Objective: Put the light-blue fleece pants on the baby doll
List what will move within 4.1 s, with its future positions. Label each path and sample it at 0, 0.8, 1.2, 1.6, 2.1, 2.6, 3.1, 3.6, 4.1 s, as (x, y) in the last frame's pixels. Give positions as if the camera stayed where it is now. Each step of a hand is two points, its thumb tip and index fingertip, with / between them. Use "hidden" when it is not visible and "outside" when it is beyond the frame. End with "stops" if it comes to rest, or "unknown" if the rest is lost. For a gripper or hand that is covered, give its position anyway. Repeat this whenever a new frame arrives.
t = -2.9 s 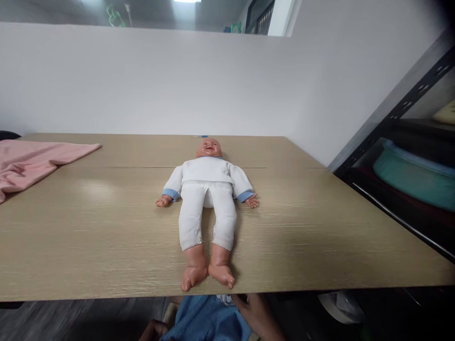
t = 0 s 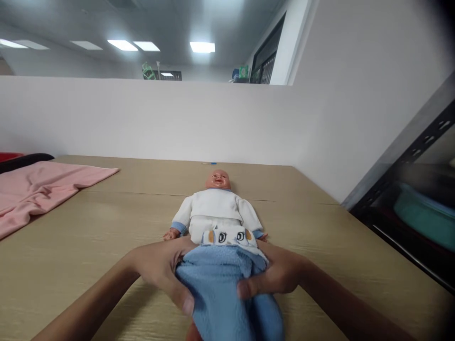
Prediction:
light-blue fleece pants: (222, 289) (216, 287) (219, 286) (219, 264) (207, 293) (209, 303) (221, 286) (222, 268) (222, 258)
baby doll in white clothes: (216, 218) (216, 218) (216, 218) (216, 218) (216, 218) (216, 218) (215, 212) (217, 209) (220, 209)
left hand: (195, 319)/(202, 291) (191, 332)/(220, 288) (211, 265)/(208, 267) (211, 239)/(212, 231) (199, 279)/(200, 252) (195, 291)/(197, 269) (187, 271)/(189, 267) (196, 256)/(196, 253) (198, 231)/(198, 238)
right hand: (235, 301)/(205, 262) outside/(200, 291) (220, 265)/(214, 252) (221, 243)/(221, 240) (207, 283)/(199, 278) (212, 290)/(202, 273) (219, 277)/(213, 270) (210, 261)/(207, 238) (230, 272)/(216, 232)

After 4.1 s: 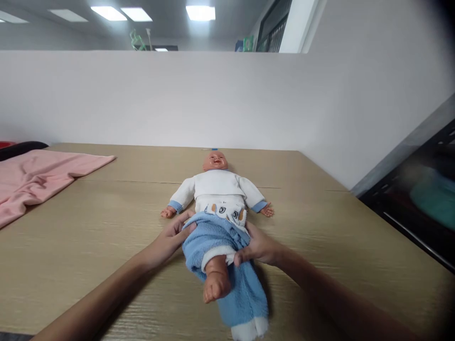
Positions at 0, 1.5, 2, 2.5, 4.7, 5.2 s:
light-blue fleece pants: (224, 250) (245, 260) (246, 261) (242, 254) (240, 262) (237, 265)
baby doll in white clothes: (220, 203) (230, 195) (231, 192) (226, 193) (220, 205) (219, 203)
left hand: (198, 223)/(199, 228) (232, 254)/(233, 251) (224, 285)/(239, 271) (225, 268)/(232, 261) (236, 271)/(245, 250) (237, 280)/(233, 240)
right hand: (232, 266)/(217, 222) (263, 239)/(251, 248) (269, 262)/(258, 267) unknown

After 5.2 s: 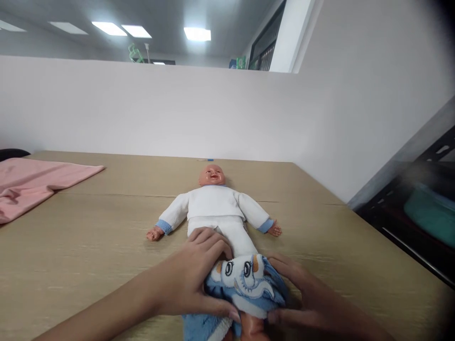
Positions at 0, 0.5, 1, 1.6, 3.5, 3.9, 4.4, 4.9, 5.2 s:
light-blue fleece pants: (238, 298) (226, 262) (222, 269) (225, 254) (221, 249) (221, 243) (220, 245) stops
left hand: (239, 323)/(232, 267) (202, 240)/(200, 244) (196, 237)/(194, 235) (196, 224)/(193, 228) (190, 223)/(194, 222) (190, 215)/(194, 208) (186, 206)/(191, 207) (185, 204)/(185, 213) (183, 203)/(183, 210)
right hand: (270, 317)/(254, 265) (251, 240)/(247, 237) (246, 245)/(243, 242) (244, 218)/(242, 223) (247, 221)/(243, 226) (249, 209)/(240, 210) (249, 211)/(246, 208) (244, 213)/(243, 210) (244, 211)/(253, 200)

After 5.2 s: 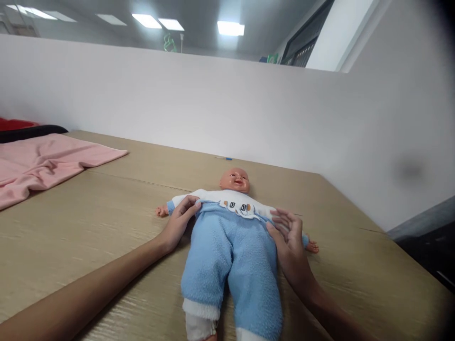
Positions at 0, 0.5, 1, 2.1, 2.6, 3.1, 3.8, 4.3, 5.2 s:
light-blue fleece pants: (232, 254) (231, 249) (231, 250) (228, 253) (228, 246) (228, 245) (231, 245) (230, 252) (228, 254)
left hand: (201, 200)/(200, 207) (202, 204)/(201, 204) (201, 213)/(202, 210) (201, 190)/(197, 195) unknown
right hand: (267, 220)/(277, 210) (204, 199)/(190, 196) (207, 189)/(201, 183) (214, 194)/(220, 195) (220, 191)/(224, 191) (224, 190)/(230, 192) (239, 201)/(244, 201) (291, 245)/(296, 224) (269, 214)/(274, 205)

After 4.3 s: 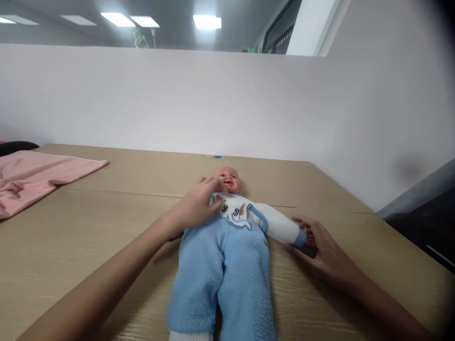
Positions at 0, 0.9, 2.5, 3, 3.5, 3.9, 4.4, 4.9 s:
left hand: (221, 200)/(226, 195) (273, 227)/(268, 219) (242, 195)/(241, 191) (237, 193)/(238, 189) (240, 196)/(239, 190) (231, 196)/(236, 192) (247, 198)/(243, 195) (262, 223)/(248, 223)
right hand: (287, 241)/(290, 218) (261, 213)/(265, 203) (255, 202)/(247, 205) unknown

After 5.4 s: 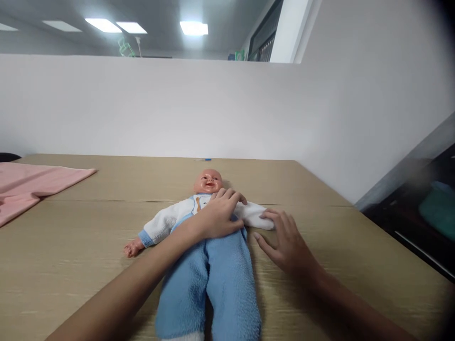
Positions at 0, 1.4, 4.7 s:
light-blue fleece pants: (210, 263) (178, 259) (141, 246)
baby doll in white clothes: (209, 240) (185, 224) hidden
left hand: (242, 219)/(246, 206) (170, 169)/(184, 178) unknown
right hand: (258, 232)/(259, 218) (204, 208)/(199, 208) (197, 223)/(195, 224)

